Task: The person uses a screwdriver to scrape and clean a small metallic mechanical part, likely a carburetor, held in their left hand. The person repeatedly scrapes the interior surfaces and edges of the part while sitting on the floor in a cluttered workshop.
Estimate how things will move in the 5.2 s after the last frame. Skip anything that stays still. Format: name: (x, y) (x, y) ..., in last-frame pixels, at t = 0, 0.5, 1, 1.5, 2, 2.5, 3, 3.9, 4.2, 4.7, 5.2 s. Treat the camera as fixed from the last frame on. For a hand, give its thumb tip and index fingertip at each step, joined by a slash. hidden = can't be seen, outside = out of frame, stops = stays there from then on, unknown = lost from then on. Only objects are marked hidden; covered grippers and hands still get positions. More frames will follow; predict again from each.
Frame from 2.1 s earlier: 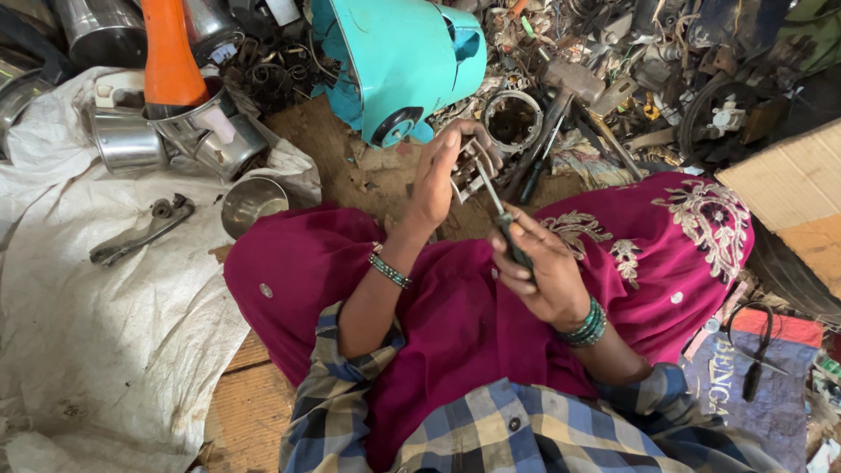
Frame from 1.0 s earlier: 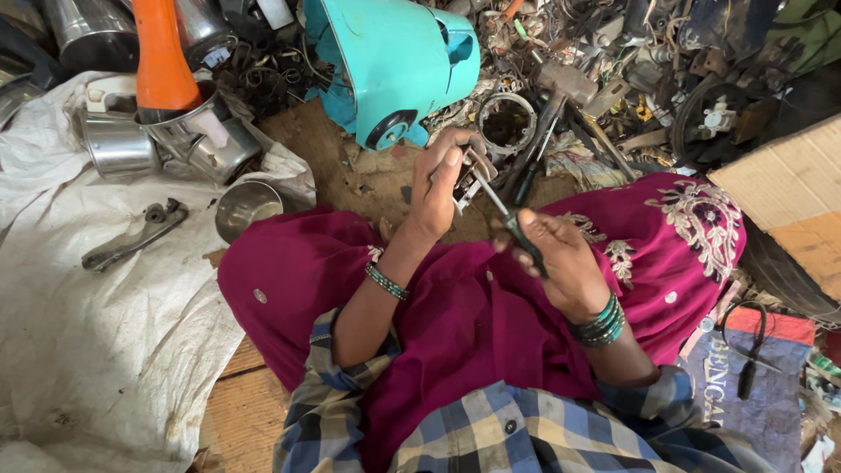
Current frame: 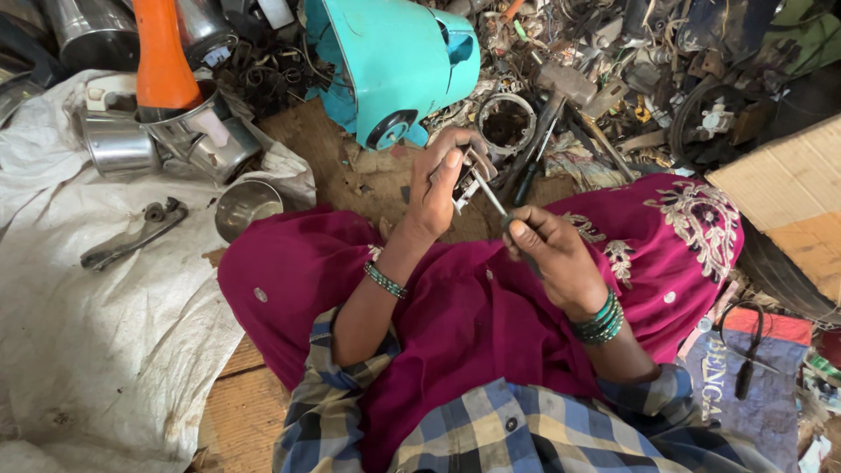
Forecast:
small metal bracket part: (469, 179) (464, 174) (454, 164) (448, 161) (454, 168) (456, 164) (456, 163) (445, 151) (449, 157) (454, 152) (432, 153)
dark-handled screwdriver: (506, 218) (501, 219) (488, 190) (495, 217) (489, 218) (490, 218) (485, 226) (490, 206) (493, 214) (499, 206) (497, 190)
left hand: (452, 152)/(484, 148) (440, 144)/(475, 143) (433, 134)/(462, 134) (389, 112)/(457, 129) (401, 122)/(454, 136) (411, 127)/(463, 133) (427, 129)/(473, 142) (406, 124)/(456, 122) (418, 141)/(459, 131) (421, 134)/(461, 127) (387, 108)/(433, 113)
right hand: (516, 224)/(505, 226) (501, 231)/(499, 203) (496, 208)/(496, 180) (500, 233)/(499, 203) (490, 233)/(487, 203) (498, 235)/(490, 205) (500, 237)/(480, 220) (495, 210)/(495, 193) (493, 220)/(497, 215) (497, 211)/(517, 205) (497, 200)/(506, 187)

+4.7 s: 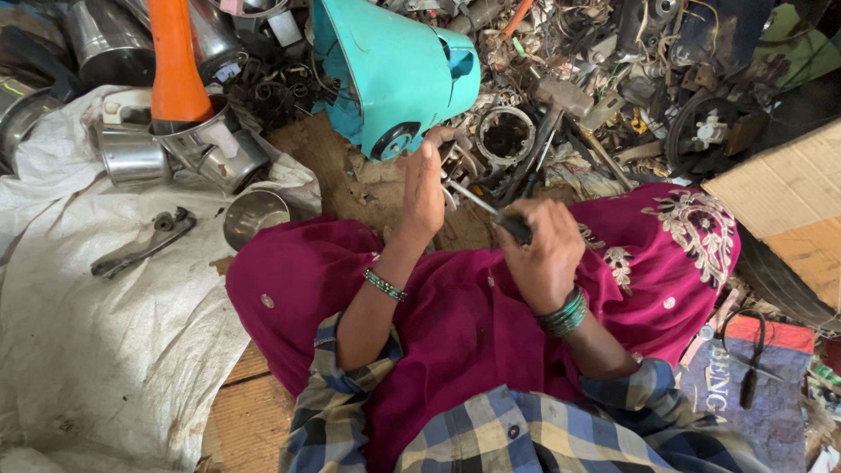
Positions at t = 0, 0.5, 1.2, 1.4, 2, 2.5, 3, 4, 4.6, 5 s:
small metal bracket part: (456, 163) (434, 164) (484, 182) (502, 180) (511, 185) (512, 180) (511, 186) (509, 187) (507, 194) (503, 191)
left hand: (424, 145)/(462, 139) (391, 121)/(435, 126) (456, 142)/(482, 149) (497, 173)/(495, 140) (512, 199)/(501, 143) (506, 174)/(504, 145) (510, 189)/(506, 173) (504, 187)/(504, 170) (501, 193)/(493, 168) (493, 196)/(487, 174)
right hand: (498, 220)/(517, 214) (498, 211)/(506, 197) (484, 218)/(496, 181) (521, 202)/(508, 181) (527, 200)/(511, 195) (527, 197)/(513, 180) (528, 190)/(509, 183) (520, 193)/(512, 182) (511, 198)/(514, 182) (507, 197)/(507, 186)

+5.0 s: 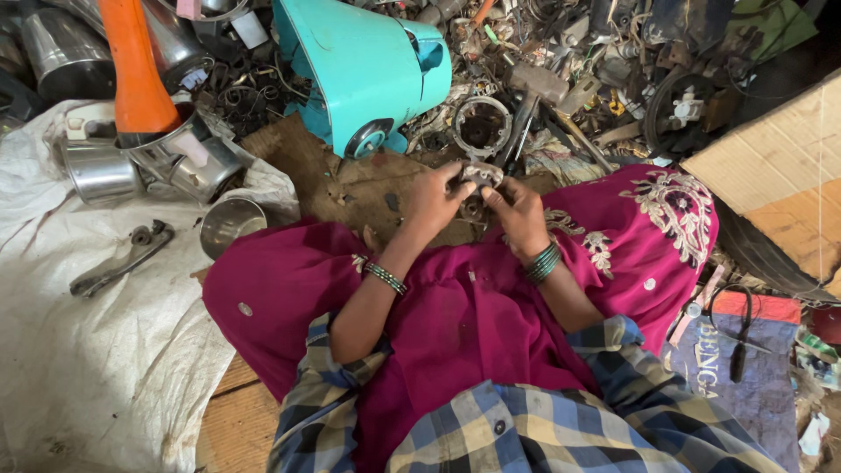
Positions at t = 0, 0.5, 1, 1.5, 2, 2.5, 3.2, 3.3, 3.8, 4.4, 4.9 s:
small metal bracket part: (480, 185) (501, 166) (499, 168) (507, 176) (490, 169) (478, 167) (474, 165) (469, 167) (438, 144) (423, 167) (423, 171)
screwdriver with green-black handle: (518, 155) (518, 155) (518, 155) (518, 155) (518, 155) (518, 155) (518, 155) (518, 155) (518, 155) (516, 176) (547, 187)
left hand: (470, 191)/(463, 168) (487, 184)/(482, 155) (487, 186)/(477, 163) (490, 186)/(497, 154) (482, 170)/(481, 138) (483, 182)/(453, 122) (480, 180)/(454, 134) (480, 202)/(462, 126) (444, 170)/(411, 127) (426, 191)/(401, 153) (418, 198)/(398, 150)
right hand: (484, 191)/(484, 179) (517, 173)/(512, 163) (516, 170)/(512, 153) (509, 185)/(501, 169) (506, 183)/(489, 176) (507, 178)/(496, 155) (483, 183)/(492, 156) (483, 179)/(495, 148) (500, 176)/(505, 174) (492, 177)/(516, 178) (520, 153)/(534, 143)

